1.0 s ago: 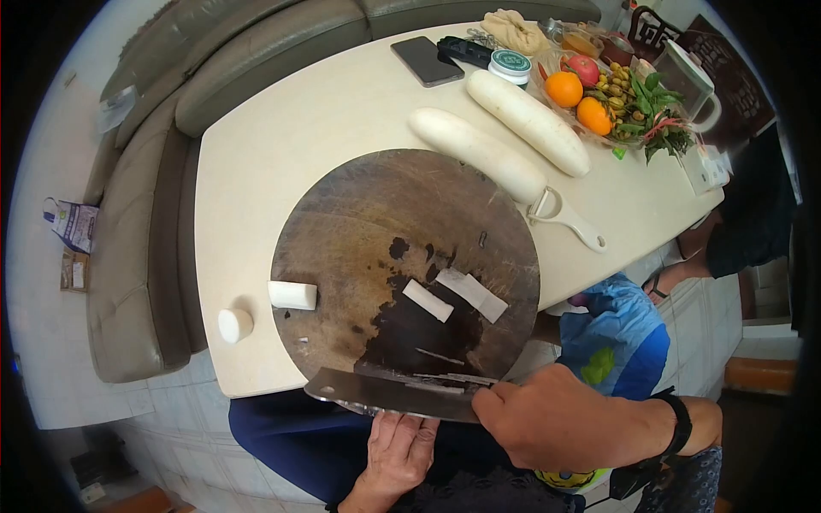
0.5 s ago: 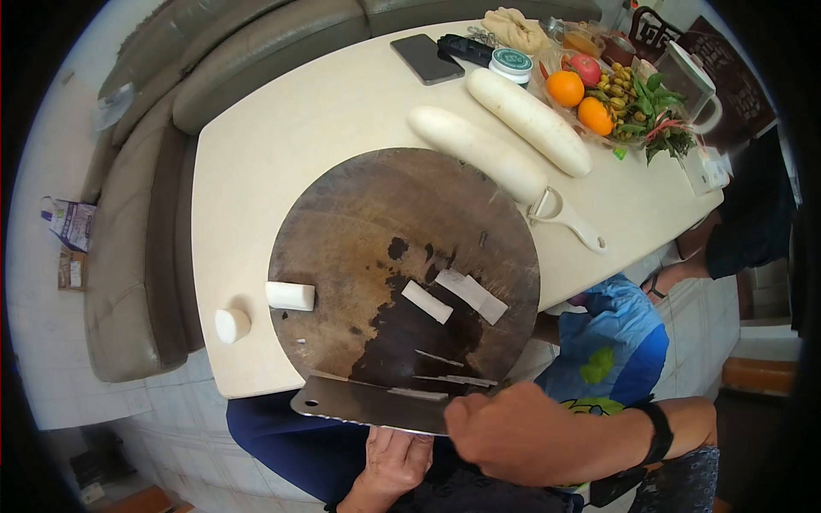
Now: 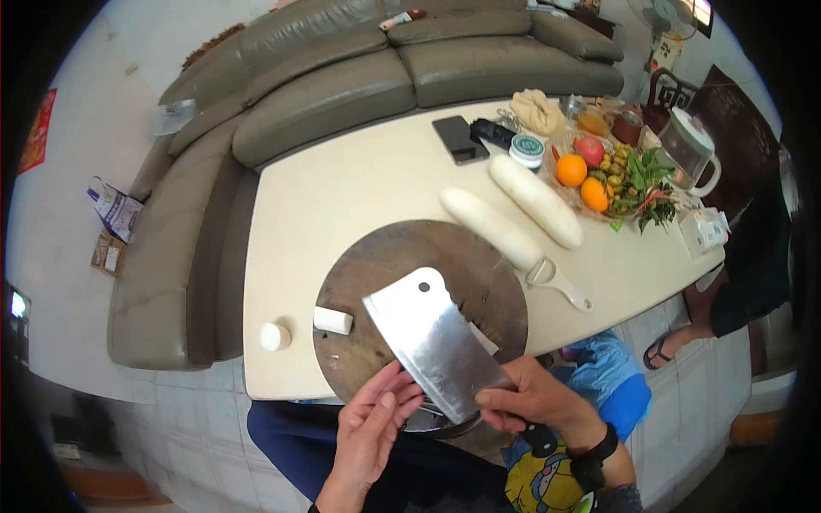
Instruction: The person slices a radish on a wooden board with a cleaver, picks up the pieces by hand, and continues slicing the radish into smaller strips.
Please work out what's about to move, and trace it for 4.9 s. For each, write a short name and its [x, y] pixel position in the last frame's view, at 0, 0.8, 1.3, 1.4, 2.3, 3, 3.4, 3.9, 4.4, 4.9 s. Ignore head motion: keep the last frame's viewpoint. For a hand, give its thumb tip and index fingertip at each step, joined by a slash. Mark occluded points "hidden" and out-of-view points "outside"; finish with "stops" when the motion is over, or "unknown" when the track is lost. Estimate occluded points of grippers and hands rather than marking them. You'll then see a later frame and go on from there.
steel cleaver with black handle: [436, 346] [516, 309] [516, 316] [514, 316] [521, 315] [526, 304] [516, 319] [532, 295] [538, 295] [469, 420]
thick rectangular radish slab: [437, 337] [437, 337] [437, 337] [437, 337] [437, 337] [437, 337] [439, 359] [429, 376] stops
thin translucent radish slice: [459, 327] [459, 327] [459, 327] [459, 327] [459, 327] [459, 327] [459, 327] [462, 337] [462, 330] [422, 409]
bunch of thin radish strips: [431, 410] [463, 403] [462, 414] [463, 413] hidden hidden hidden hidden hidden hidden
left hand: [393, 393]/[403, 374] [450, 426]/[459, 389] [441, 441]/[457, 423] [443, 442]/[457, 428] [448, 431]/[461, 421] [444, 393]/[454, 371] [433, 368]/[441, 356] [435, 364]/[454, 346] [446, 351]/[468, 325] [409, 432]/[422, 412]
right hand: [479, 400]/[481, 412] [537, 364]/[536, 374] [534, 368]/[539, 385] [534, 368]/[538, 385] [538, 368]/[539, 385] [540, 364]/[540, 370] [534, 376]/[537, 389] [538, 352]/[539, 369] [543, 355]/[543, 369] [511, 437]/[501, 411]

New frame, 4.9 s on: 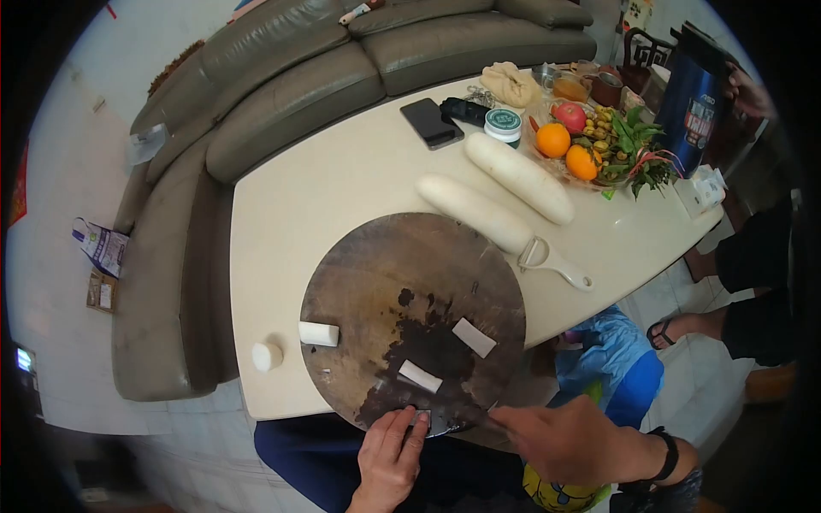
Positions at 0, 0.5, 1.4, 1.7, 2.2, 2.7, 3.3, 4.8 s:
steel cleaver with black handle: [468, 428] [417, 435] [406, 436] [403, 434] [409, 435] [397, 428] [383, 427] [406, 362]
left hand: [411, 440]/[422, 420] [418, 463]/[422, 446] [420, 460]/[423, 440] [421, 459]/[423, 441] [419, 460]/[422, 443] [417, 454]/[420, 438] [415, 452]/[419, 441] [414, 449]/[404, 428]
right hand: [516, 442]/[503, 416] [503, 461]/[466, 434] [490, 460]/[478, 435] [481, 457]/[470, 434] [489, 464]/[479, 439] [485, 458]/[475, 433] [468, 459]/[463, 439] [469, 404]/[468, 364]

